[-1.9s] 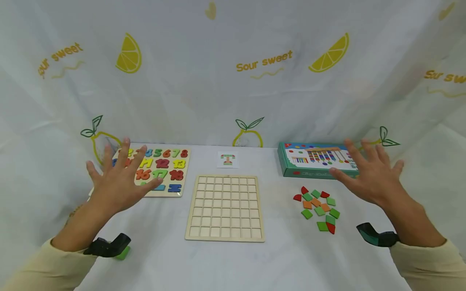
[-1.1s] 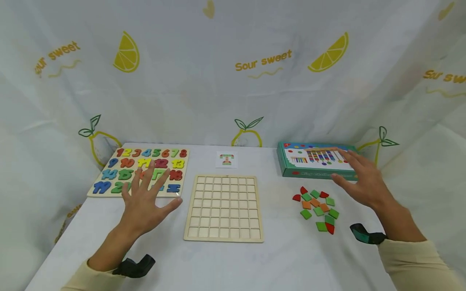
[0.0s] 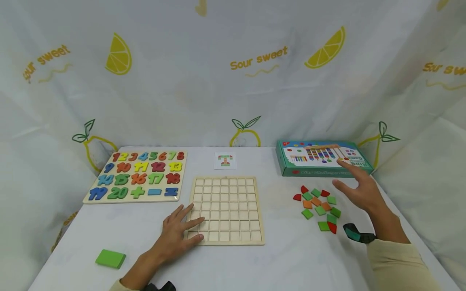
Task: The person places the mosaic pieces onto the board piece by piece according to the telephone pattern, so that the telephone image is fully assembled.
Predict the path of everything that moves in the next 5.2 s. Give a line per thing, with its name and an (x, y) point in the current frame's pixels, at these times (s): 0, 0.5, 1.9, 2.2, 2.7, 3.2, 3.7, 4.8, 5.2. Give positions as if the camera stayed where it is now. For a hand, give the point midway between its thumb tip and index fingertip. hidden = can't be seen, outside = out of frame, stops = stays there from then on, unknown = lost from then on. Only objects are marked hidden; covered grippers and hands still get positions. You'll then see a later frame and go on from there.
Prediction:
green square mosaic tile: (331, 200) (331, 200) (333, 197) (333, 189) (311, 180) (282, 180) (254, 182) (243, 196) (243, 197)
right hand: (342, 171) (339, 178) (340, 199) (340, 192) (319, 182) (289, 182) (260, 183) (248, 197) (258, 187)

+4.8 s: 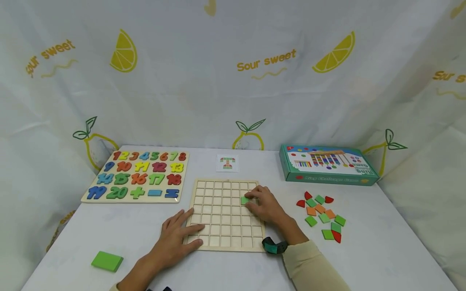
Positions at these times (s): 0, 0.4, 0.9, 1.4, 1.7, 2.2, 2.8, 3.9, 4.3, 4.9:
red quarter-circle mosaic tile: (329, 200) (329, 200) (329, 200) (329, 200) (329, 200) (329, 200) (331, 199) (334, 198) (337, 188) (320, 180)
right hand: (250, 202) (261, 192) (297, 192) (324, 200) (330, 198) (334, 199) (332, 201) (338, 201) (340, 191) (321, 182)

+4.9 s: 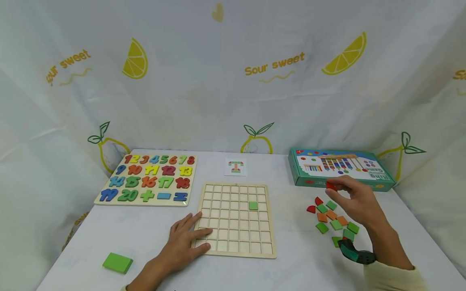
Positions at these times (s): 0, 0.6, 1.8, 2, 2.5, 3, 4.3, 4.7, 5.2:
red quarter-circle mosaic tile: (331, 185) (290, 178) (253, 193) (252, 195) stops
right hand: (332, 187) (292, 180) (254, 194) (254, 196) (253, 197) (256, 194) (322, 187) (338, 191) (344, 198)

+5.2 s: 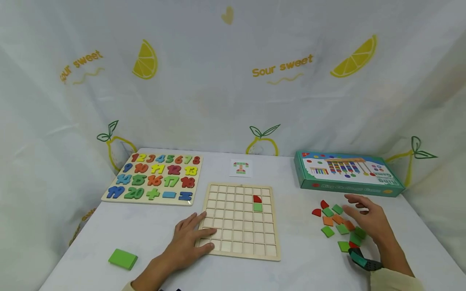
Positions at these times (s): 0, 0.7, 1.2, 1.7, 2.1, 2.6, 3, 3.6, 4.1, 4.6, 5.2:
green square mosaic tile: (338, 209) (339, 207) (340, 207) (344, 203) (342, 197) (333, 190) (311, 189) (281, 187) (262, 186) (251, 190) (247, 197)
right hand: (351, 201) (348, 209) (349, 210) (353, 206) (349, 198) (341, 192) (318, 191) (287, 188) (267, 187) (257, 190) (253, 197)

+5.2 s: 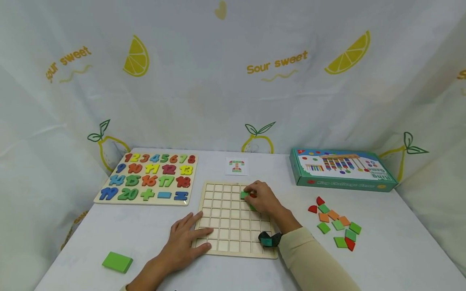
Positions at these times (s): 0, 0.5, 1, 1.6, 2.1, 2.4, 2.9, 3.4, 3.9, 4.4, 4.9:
green square mosaic tile: (324, 209) (324, 209) (324, 209) (324, 209) (324, 209) (324, 209) (324, 209) (326, 205) (330, 204) (331, 193) (320, 187)
right hand: (250, 195) (251, 194) (262, 188) (301, 188) (331, 190) (337, 195) (330, 202) (332, 204) (334, 205) (336, 195) (324, 189)

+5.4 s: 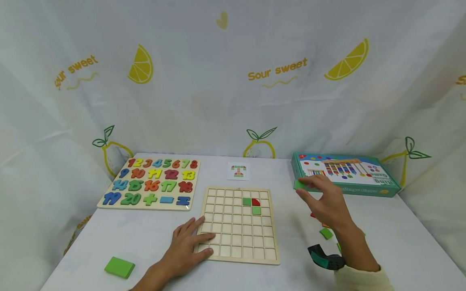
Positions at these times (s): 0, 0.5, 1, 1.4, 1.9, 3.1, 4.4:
green square mosaic tile: (299, 185) (269, 183) (247, 188) (239, 193) (238, 199) stops
right hand: (304, 187) (274, 185) (250, 191) (243, 194) (241, 200) (271, 190) (349, 224)

